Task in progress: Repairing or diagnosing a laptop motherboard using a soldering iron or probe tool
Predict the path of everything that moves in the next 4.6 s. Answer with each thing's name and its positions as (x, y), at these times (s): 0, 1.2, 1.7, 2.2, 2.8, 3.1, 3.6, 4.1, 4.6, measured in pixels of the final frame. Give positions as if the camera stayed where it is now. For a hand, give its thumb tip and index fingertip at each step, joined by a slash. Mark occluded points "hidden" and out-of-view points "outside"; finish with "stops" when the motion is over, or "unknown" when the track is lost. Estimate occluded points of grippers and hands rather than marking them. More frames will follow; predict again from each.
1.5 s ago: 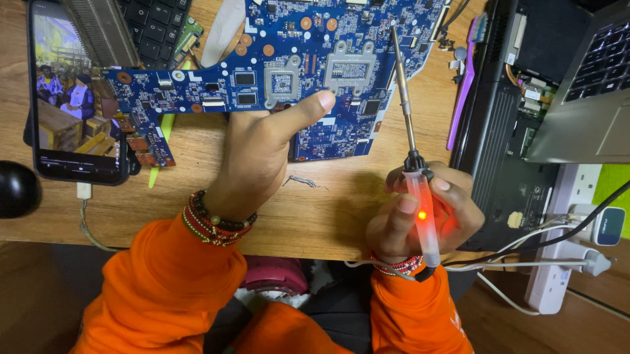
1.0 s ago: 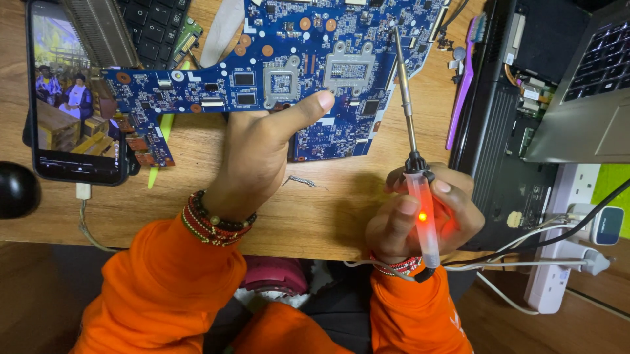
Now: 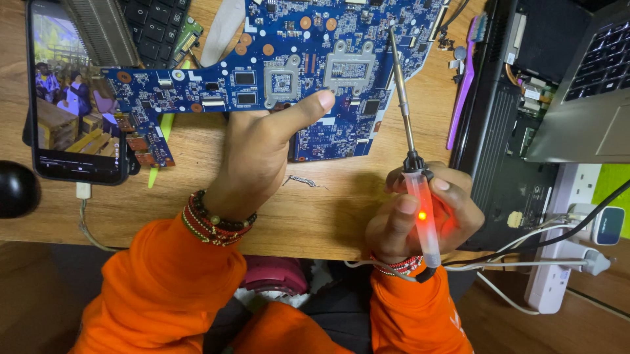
soldering iron with glowing translucent handle: (412, 157) (414, 156) (413, 157) (415, 159) (413, 157) (416, 157) (425, 160) (420, 160) (420, 160)
left hand: (329, 93)/(306, 36) (330, 94)/(311, 40) (330, 94)/(313, 44) (329, 94)/(311, 44) (329, 92)/(314, 43) (329, 93)/(314, 44) (328, 94)/(312, 43) (329, 95)/(320, 51) (329, 94)/(323, 55)
right hand: (412, 199)/(441, 187) (414, 199)/(441, 188) (414, 199)/(441, 187) (415, 202)/(441, 191) (414, 199)/(441, 188) (415, 200)/(442, 189) (432, 207)/(458, 189) (429, 204)/(452, 186) (426, 203)/(452, 186)

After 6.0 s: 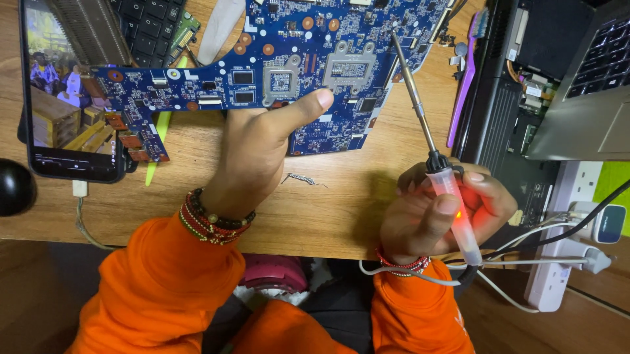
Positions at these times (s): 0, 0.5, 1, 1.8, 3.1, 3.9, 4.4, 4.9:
left hand: (329, 93)/(312, 42) (329, 93)/(321, 49) (329, 93)/(323, 56) (329, 92)/(320, 51) (330, 93)/(323, 55) (329, 92)/(325, 56) (330, 93)/(326, 55) (328, 87)/(302, 33)
right hand: (453, 198)/(473, 180) (449, 204)/(468, 186) (443, 202)/(465, 184) (437, 201)/(463, 185) (446, 205)/(468, 186) (435, 201)/(459, 185) (443, 207)/(468, 190) (435, 204)/(465, 193)

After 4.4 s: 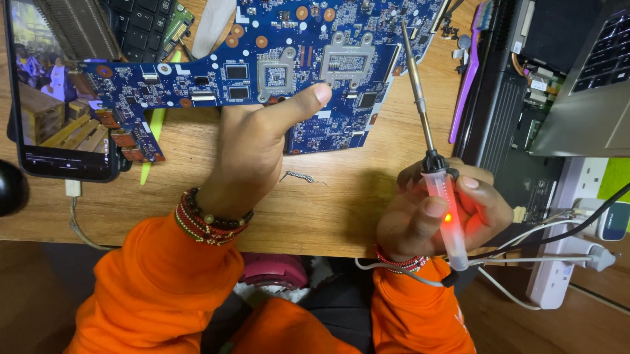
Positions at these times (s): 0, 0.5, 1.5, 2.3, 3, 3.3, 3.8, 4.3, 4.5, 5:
soldering iron with glowing translucent handle: (432, 156) (432, 158) (437, 131) (436, 127) (431, 152) stops
left hand: (326, 88)/(321, 48) (323, 81)/(297, 25) (325, 90)/(317, 45) (325, 89)/(316, 42) (328, 86)/(314, 34) (328, 86)/(321, 41) (329, 86)/(319, 39) (332, 84)/(324, 44) (332, 84)/(324, 44) (332, 84)/(320, 40)
right hand: (442, 204)/(467, 187) (434, 202)/(464, 190) (429, 178)/(459, 163) (428, 174)/(459, 160) (433, 201)/(463, 189) (432, 201)/(460, 187) (431, 201)/(459, 187) stops

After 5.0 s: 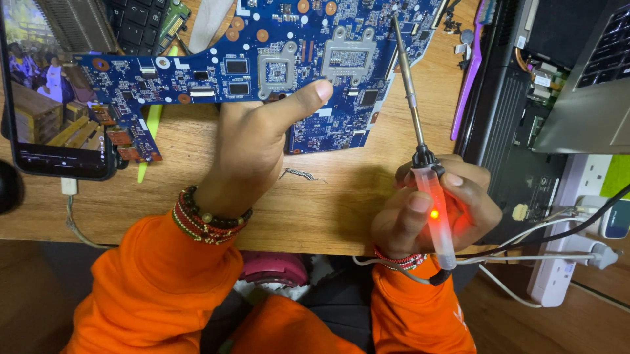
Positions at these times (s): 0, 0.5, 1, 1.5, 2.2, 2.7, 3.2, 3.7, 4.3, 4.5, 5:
soldering iron with glowing translucent handle: (423, 151) (423, 150) (423, 149) (426, 151) (424, 149) (422, 149) (421, 149) (438, 149) (468, 124) (485, 128) (401, 169)
left hand: (327, 84)/(316, 40) (326, 84)/(317, 41) (326, 84)/(319, 44) (325, 84)/(317, 45) (324, 82)/(312, 35) (325, 82)/(313, 41) (324, 83)/(313, 41) (324, 83)/(311, 36) (321, 101)/(319, 79) (322, 107)/(321, 84) (313, 104)/(316, 76)
right hand: (427, 196)/(451, 183) (427, 196)/(454, 182) (428, 197)/(455, 181) (430, 198)/(457, 184) (429, 194)/(455, 182) (426, 194)/(454, 181) (423, 193)/(451, 182) (434, 196)/(465, 184) (452, 167)/(485, 165) (442, 166)/(472, 167) (389, 210)/(397, 194)

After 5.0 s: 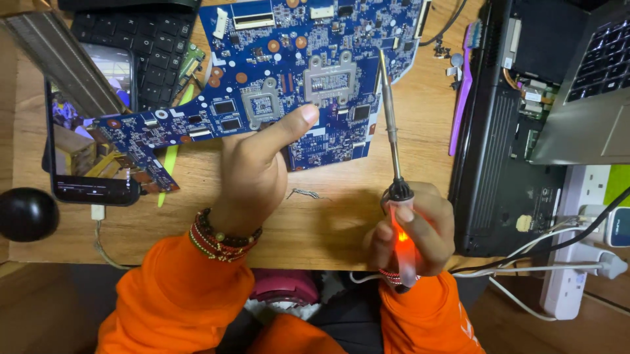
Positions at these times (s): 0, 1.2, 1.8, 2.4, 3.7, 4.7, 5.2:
soldering iron with glowing translucent handle: (399, 182) (397, 171) (392, 169) (393, 171) (402, 170) stops
left hand: (309, 124)/(308, 99) (307, 110)/(292, 70) (308, 110)/(289, 70) (304, 114)/(294, 75) (311, 113)/(305, 86) (306, 110)/(301, 72) (305, 108)/(302, 75)
right hand: (389, 223)/(396, 207) (391, 216)/(407, 204) (386, 214)/(403, 202) (387, 217)/(405, 201) (400, 212)/(412, 197) stops

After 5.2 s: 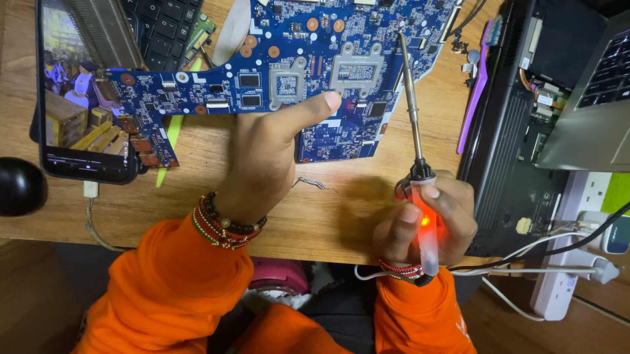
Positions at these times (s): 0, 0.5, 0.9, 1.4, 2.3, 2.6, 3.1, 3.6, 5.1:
soldering iron with glowing translucent handle: (420, 164) (422, 165) (422, 165) (423, 165) (420, 165) (422, 165) (422, 166) (421, 162) (444, 140)
right hand: (414, 207)/(429, 195) (418, 208)/(434, 197) (418, 211)/(434, 196) (418, 208)/(432, 196) (414, 206)/(428, 193) (416, 208)/(430, 196) (417, 206)/(432, 195) (415, 205)/(429, 192) (434, 189)/(454, 171)

